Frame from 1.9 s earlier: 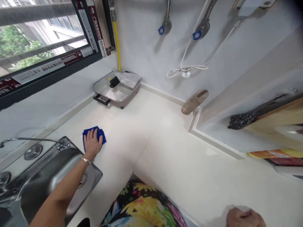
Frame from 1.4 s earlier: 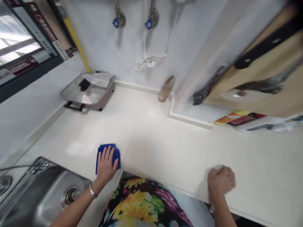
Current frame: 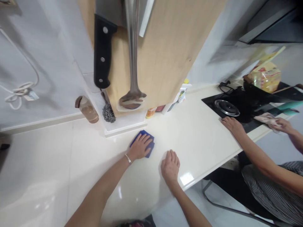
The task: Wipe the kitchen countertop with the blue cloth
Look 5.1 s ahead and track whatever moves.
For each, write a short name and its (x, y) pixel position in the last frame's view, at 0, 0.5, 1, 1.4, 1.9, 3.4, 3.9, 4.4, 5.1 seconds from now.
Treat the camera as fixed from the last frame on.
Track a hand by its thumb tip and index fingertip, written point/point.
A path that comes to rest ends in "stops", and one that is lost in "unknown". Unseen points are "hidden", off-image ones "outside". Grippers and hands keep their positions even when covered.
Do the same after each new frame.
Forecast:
blue cloth: (143, 143) (143, 139) (105, 155) (89, 153) (93, 134) (42, 145) (19, 163) (8, 198) (114, 179)
left hand: (150, 149)/(152, 140) (149, 144)/(152, 136) (113, 156)/(113, 146) (97, 150)/(93, 142) (100, 132)/(97, 126) (51, 141)/(48, 135) (25, 157)/(19, 153) (22, 186)/(10, 183) (124, 179)/(119, 166)

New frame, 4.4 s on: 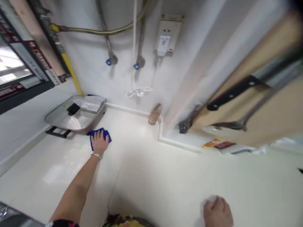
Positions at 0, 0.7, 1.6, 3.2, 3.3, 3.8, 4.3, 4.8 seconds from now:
blue cloth: (100, 138) (157, 174) (235, 204) (250, 165) (247, 167) (221, 185) (245, 226) outside
left hand: (107, 136)/(103, 131) (165, 181)/(164, 167) (156, 171)/(153, 160) unknown
right hand: (209, 203)/(218, 195) (213, 203)/(221, 197) (229, 207)/(231, 194) (243, 166)/(244, 157) (241, 168)/(242, 160) (213, 187)/(216, 176) outside/(244, 217) outside

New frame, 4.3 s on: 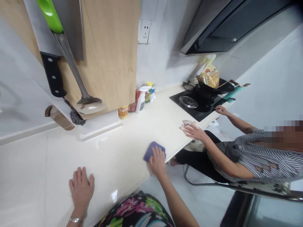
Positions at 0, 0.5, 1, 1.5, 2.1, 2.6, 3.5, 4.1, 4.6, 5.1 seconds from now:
blue cloth: (155, 153) (173, 144) (144, 126) (133, 120) (139, 129) (124, 155) (162, 157) (118, 196) (86, 211) (94, 218)
left hand: (91, 176)/(84, 168) (91, 175)/(84, 167) (90, 176)/(83, 166) (89, 178)/(83, 168) (90, 178)/(84, 170) (91, 179)/(85, 172) (68, 193)/(65, 184) (50, 205)/(45, 195) (50, 208)/(46, 197) outside/(27, 215)
right hand: (152, 158)/(153, 148) (168, 144)/(173, 138) (141, 129)/(142, 122) (130, 124)/(130, 118) (137, 133)/(136, 126) (121, 163)/(120, 152) (161, 164)/(160, 153) (114, 209)/(111, 191) outside/(73, 217) outside/(81, 226)

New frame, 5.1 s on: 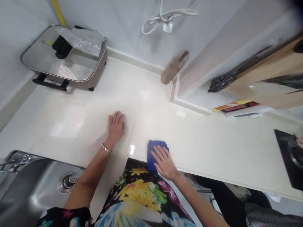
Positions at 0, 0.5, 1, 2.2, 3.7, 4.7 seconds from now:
blue cloth: (158, 154) (129, 143) (164, 136) (200, 121) (154, 122) (161, 91)
left hand: (123, 123)/(124, 115) (123, 123)/(124, 116) (123, 123)/(124, 116) (122, 121)/(122, 113) (162, 125)/(163, 116) (168, 92)/(169, 86)
right hand: (154, 163)/(150, 152) (126, 154)/(120, 142) (162, 142)/(161, 132) (195, 118)/(202, 115) (177, 154)/(177, 147) (178, 154)/(177, 147)

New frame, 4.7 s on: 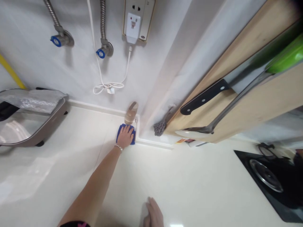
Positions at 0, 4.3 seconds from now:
blue cloth: (126, 134) (5, 173)
left hand: (133, 134)/(133, 128) (19, 164)/(9, 159)

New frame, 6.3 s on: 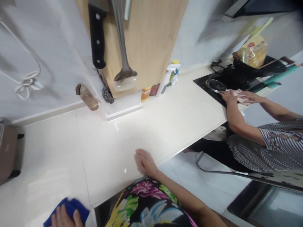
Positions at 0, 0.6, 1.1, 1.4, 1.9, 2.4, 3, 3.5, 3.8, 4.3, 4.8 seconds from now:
blue cloth: (67, 216) (113, 163) (150, 141) (155, 140) (164, 143) (193, 133) (181, 112) (157, 105) (153, 103) (153, 111) (149, 137)
left hand: (79, 209)/(64, 200) (120, 162)/(115, 151) (158, 144)/(156, 134) (151, 139)/(152, 132) (124, 138)/(118, 132) (125, 138)/(119, 131) (123, 139)/(119, 130) (123, 139)/(119, 130) (122, 139)/(118, 132) stops
right hand: (142, 162)/(136, 155) (153, 160)/(148, 157) (164, 155)/(159, 151) (160, 146)/(158, 137) (158, 147)/(158, 136) (189, 135)/(190, 127) (177, 111)/(180, 106) (153, 106)/(155, 99) (149, 106)/(148, 99) (149, 113)/(149, 106) (144, 142)/(142, 132)

